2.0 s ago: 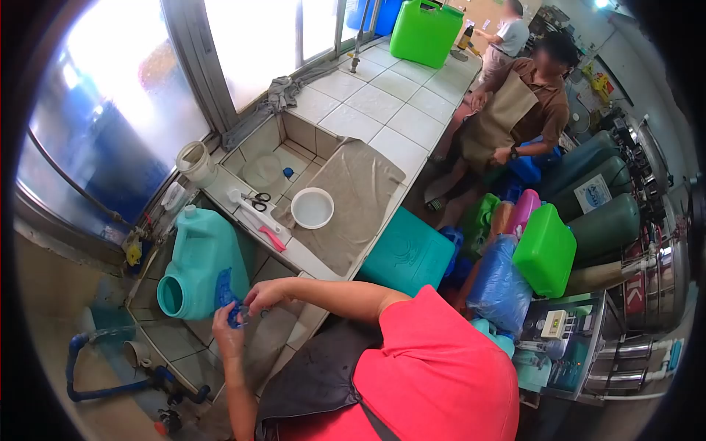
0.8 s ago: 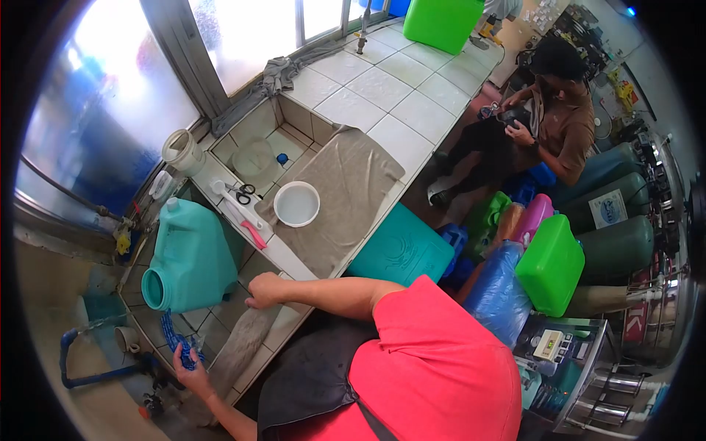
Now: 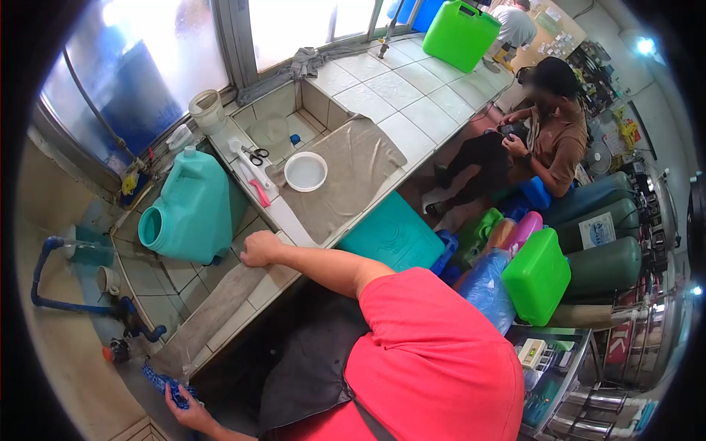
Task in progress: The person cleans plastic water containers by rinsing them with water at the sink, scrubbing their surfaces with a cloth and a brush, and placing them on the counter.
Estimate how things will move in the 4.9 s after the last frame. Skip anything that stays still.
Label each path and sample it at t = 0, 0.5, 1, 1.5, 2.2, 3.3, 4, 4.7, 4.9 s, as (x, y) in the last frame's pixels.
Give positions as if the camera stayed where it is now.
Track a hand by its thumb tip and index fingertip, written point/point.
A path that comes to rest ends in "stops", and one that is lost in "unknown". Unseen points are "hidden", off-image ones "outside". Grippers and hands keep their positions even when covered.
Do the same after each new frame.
crumpled blue plastic seal wrapper: (170, 389) (176, 397) (183, 400) (186, 402) (235, 426) hidden hidden hidden hidden
teal water jug with small white cap: (190, 209) (190, 209) (190, 209) (190, 209) (190, 209) (190, 209) (198, 204) (172, 257) (172, 254)
left hand: (177, 388)/(165, 385) (181, 396)/(170, 394) (188, 401)/(177, 398) (192, 403)/(182, 400) (245, 425)/(233, 423) (290, 403)/(289, 407) (167, 206)/(141, 203) (129, 239)/(118, 226) (125, 234)/(108, 232)

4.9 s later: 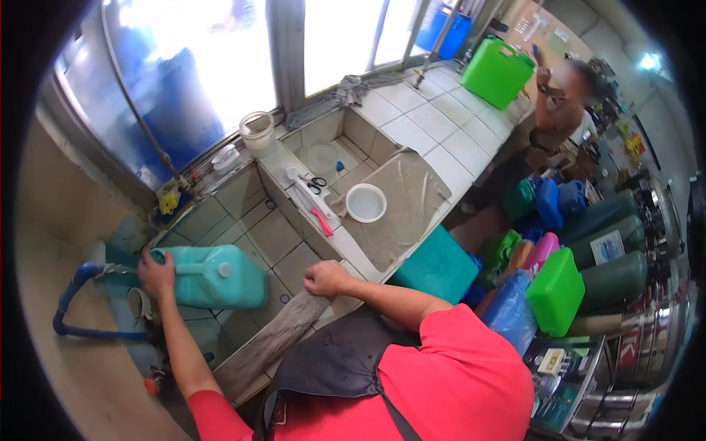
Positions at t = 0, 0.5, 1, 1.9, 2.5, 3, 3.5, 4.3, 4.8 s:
teal water jug with small white cap: (212, 277) (203, 290) (202, 296) (196, 292) (185, 217) (221, 264) (230, 252) (227, 259) (226, 279)
left hand: (165, 256)/(144, 253) (175, 252)/(169, 256) (164, 282)/(164, 293) (161, 265)/(159, 274) (152, 319)/(136, 310) (158, 293)/(158, 287) (177, 299)/(187, 292) (145, 261)/(154, 261) (206, 251)/(202, 237)
right hand: (308, 282)/(313, 281) (306, 282)/(312, 281) (305, 281)/(311, 280) (294, 263)/(294, 273) (292, 133)/(271, 145) (282, 186)/(265, 205) (230, 161)/(225, 164) (276, 197)/(281, 221) (178, 256)/(173, 231)

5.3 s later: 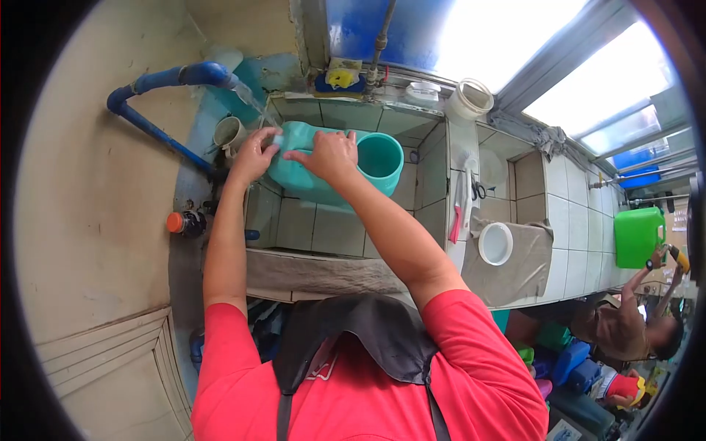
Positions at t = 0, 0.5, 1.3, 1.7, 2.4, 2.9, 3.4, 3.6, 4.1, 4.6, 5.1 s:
teal water jug with small white cap: (334, 171) (337, 172) (296, 199) (312, 194) (302, 183) (302, 181) (304, 195) (301, 185) (304, 183) (305, 169) (331, 183)
white scrub brush: (468, 190) (468, 190) (468, 190) (468, 190) (345, 154) (317, 124) (249, 133) (283, 124) (291, 115) (465, 164) (474, 179)
left hand: (281, 145)/(280, 133) (280, 126)/(268, 136) (329, 245)/(305, 185) (305, 144)/(282, 112) (309, 168)/(259, 149) (308, 165)/(259, 151) (308, 165)/(260, 154) (307, 163)/(258, 154) (308, 165)/(261, 151) (295, 137)/(275, 106) (338, 137)/(321, 141)
right hand: (286, 158)/(322, 144) (298, 161)/(331, 146) (226, 106)/(229, 118) (416, 155)/(422, 152) (361, 163)/(355, 151) (329, 135)/(328, 135) (255, 125)/(257, 122) (281, 114)/(282, 111) (294, 114)/(297, 111) (458, 173)/(464, 170) (396, 214)/(397, 212)

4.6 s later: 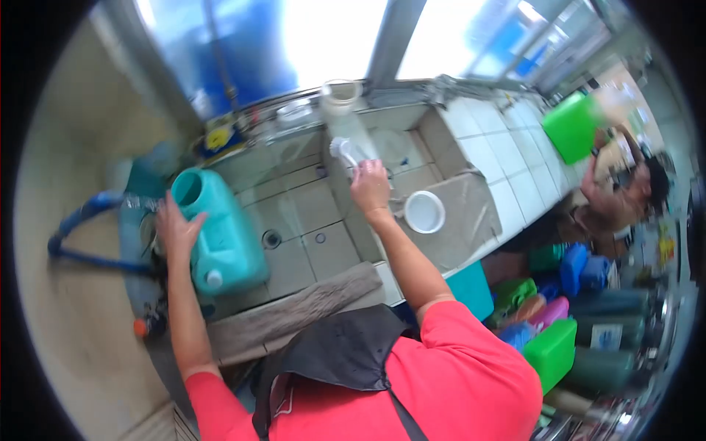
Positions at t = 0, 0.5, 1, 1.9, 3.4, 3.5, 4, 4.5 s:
teal water jug with small white cap: (221, 235) (244, 237) (254, 175) (276, 215) (528, 180) (537, 182) (538, 172) (537, 169)
large white screw lid: (424, 212) (424, 212) (424, 212) (424, 212) (424, 212) (424, 212) (424, 212) (458, 204)
white scrub brush: (354, 158) (373, 177) stops
left hand: (199, 212)/(172, 193) (229, 195)/(219, 205) (173, 284)/(174, 256) (187, 263)/(205, 250) (516, 203)/(517, 165) (545, 198)/(543, 160) (464, 208)/(472, 165) (466, 238)/(479, 186)
right hand: (352, 170)/(356, 164) (309, 236)/(313, 233) (373, 133)/(355, 124) (314, 121)/(303, 117) (551, 232)/(528, 221) (528, 227)/(533, 225) (515, 211)/(545, 210) (468, 209)/(473, 199)

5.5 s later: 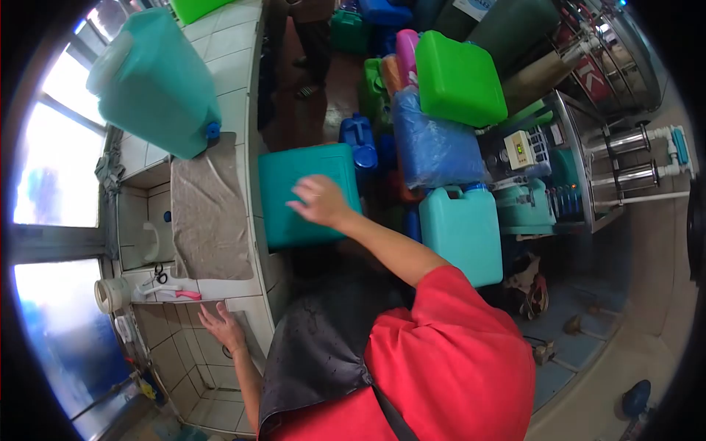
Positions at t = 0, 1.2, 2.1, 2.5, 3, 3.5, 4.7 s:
teal water jug with small blue cap: (461, 235) (472, 243) outside outside outside (169, 415) outside
blue plastic lid seal ring: hidden (506, 188) hidden (125, 370) (188, 419) (173, 410) (178, 417)
left hand: (219, 304)/(199, 304) (219, 304)/(202, 304) (176, 358)/(188, 329) (205, 408)/(204, 403) (189, 414)/(186, 427) (185, 401)/(191, 416) (184, 418)/(193, 414)
right hand: (296, 203)/(303, 193) (460, 220)/(484, 201) (227, 437)/(147, 358) (171, 393)/(162, 381) (202, 397)/(190, 393) (183, 387)/(176, 386) (182, 404)/(176, 385)

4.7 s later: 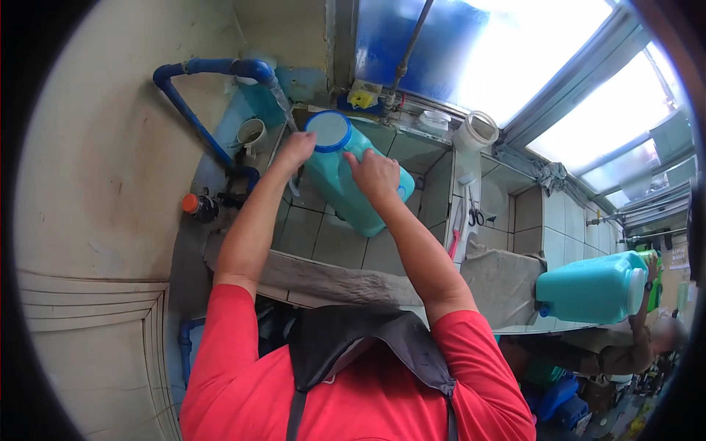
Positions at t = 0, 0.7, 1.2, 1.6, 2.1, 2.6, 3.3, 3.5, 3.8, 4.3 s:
teal water jug with small blue cap: (359, 179) (361, 197) (370, 200) (359, 171) (358, 174) (361, 186) (371, 165) (372, 168) (368, 174) (368, 175)
knife with pink handle: (456, 236) (456, 236) (456, 236) (456, 236) (455, 238) (367, 206) (373, 154) (374, 140) (376, 123) (462, 232)
blue plastic lid seal ring: (328, 131) (315, 226) (325, 218) (321, 144) (318, 158) (321, 190) (304, 168) (315, 169) (323, 160) (325, 155)
left hand: (317, 130)/(314, 145) (299, 78)/(302, 88) (335, 96)/(327, 101) (328, 136)/(320, 123) (310, 141)/(307, 136) (308, 176)/(305, 167) (309, 159)/(304, 150) (310, 152)/(305, 145) (312, 144)/(310, 137) (326, 140)/(327, 130)
right hand: (347, 156)/(368, 162) (350, 245)/(368, 239) (365, 235)/(384, 227) (384, 168)/(400, 166) (444, 251)/(456, 237) (387, 219)/(378, 196) (314, 170)/(317, 167) (314, 151)/(314, 146) (372, 128)/(373, 113) (449, 242)/(455, 226)

